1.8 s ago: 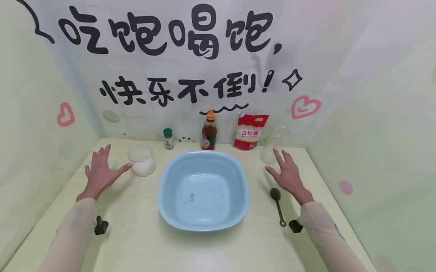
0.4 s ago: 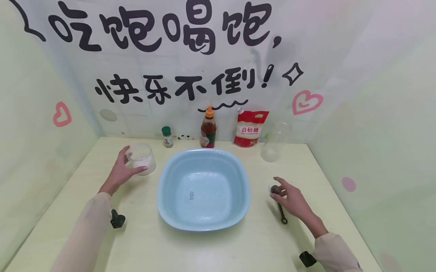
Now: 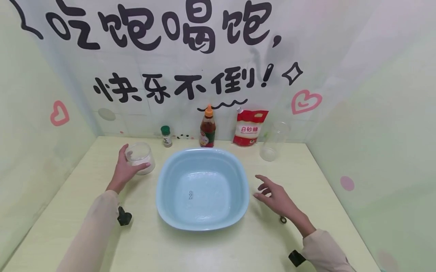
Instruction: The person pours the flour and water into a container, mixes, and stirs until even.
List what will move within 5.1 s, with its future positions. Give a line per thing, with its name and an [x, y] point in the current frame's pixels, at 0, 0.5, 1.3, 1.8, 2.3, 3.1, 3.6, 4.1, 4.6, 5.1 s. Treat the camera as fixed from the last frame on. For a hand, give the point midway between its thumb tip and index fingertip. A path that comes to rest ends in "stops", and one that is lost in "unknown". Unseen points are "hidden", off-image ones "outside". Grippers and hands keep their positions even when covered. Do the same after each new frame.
short clear jar of flour: [140, 158] [141, 158] [142, 157] [141, 154] [139, 147] [166, 146] [177, 151] [184, 158] [190, 162] [191, 162]
right hand: [256, 186] [249, 183] [245, 184] stops

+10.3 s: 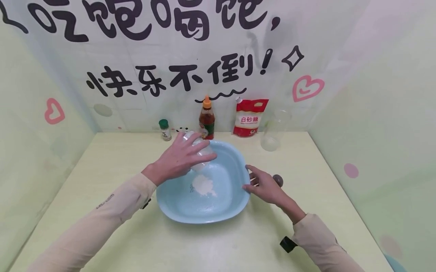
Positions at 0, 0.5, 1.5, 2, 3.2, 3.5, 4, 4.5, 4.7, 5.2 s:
short clear jar of flour: [196, 151] [194, 150] [193, 150] [183, 145] [132, 150] [134, 152] [130, 155] stops
left hand: [205, 161] [202, 161] [202, 162] [185, 146] [129, 142] [129, 146] [127, 150] [128, 152] [145, 164] [160, 183]
right hand: [245, 177] [245, 177] [245, 178] [245, 178] [245, 178] [245, 178] [245, 178] [244, 179] [244, 176] [267, 148]

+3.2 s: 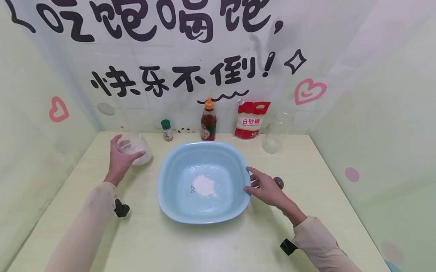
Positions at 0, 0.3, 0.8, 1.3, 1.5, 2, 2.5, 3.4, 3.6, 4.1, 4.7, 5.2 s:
tall clear water cup: [277, 133] [277, 133] [277, 133] [277, 133] [277, 133] [277, 133] [277, 133] [277, 133] [277, 133] [275, 133] [273, 133] [268, 132]
left hand: [131, 142] [132, 145] [130, 149] [131, 151] [147, 163] [162, 182] stops
right hand: [246, 179] [246, 179] [246, 180] [245, 180] [245, 177] [268, 149] [290, 132] [286, 124] [285, 125] [282, 124] [279, 121] [269, 120]

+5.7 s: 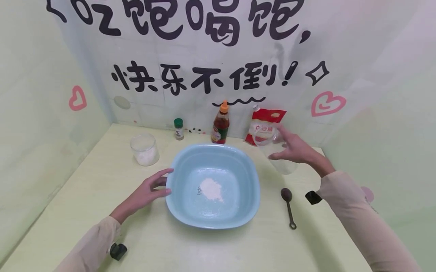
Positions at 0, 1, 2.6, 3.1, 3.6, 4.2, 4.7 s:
tall clear water cup: [275, 149] [260, 161] [245, 166] [247, 161] [248, 156] [245, 155] [240, 154]
right hand: [270, 141] [249, 163] [236, 170] [236, 168] [234, 165] [230, 166] [224, 167]

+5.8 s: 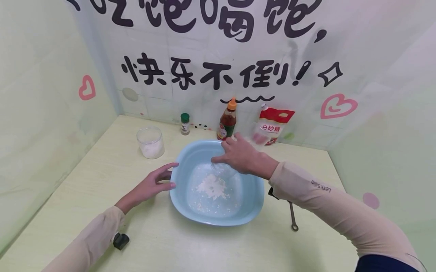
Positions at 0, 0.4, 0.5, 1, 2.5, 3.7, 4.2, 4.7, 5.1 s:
tall clear water cup: [244, 151] [240, 151] [240, 151] [244, 154] [275, 135] [289, 145] stops
right hand: [223, 166] [222, 169] [221, 169] [223, 166] [276, 121] [295, 137] [296, 137] [304, 142] [303, 158]

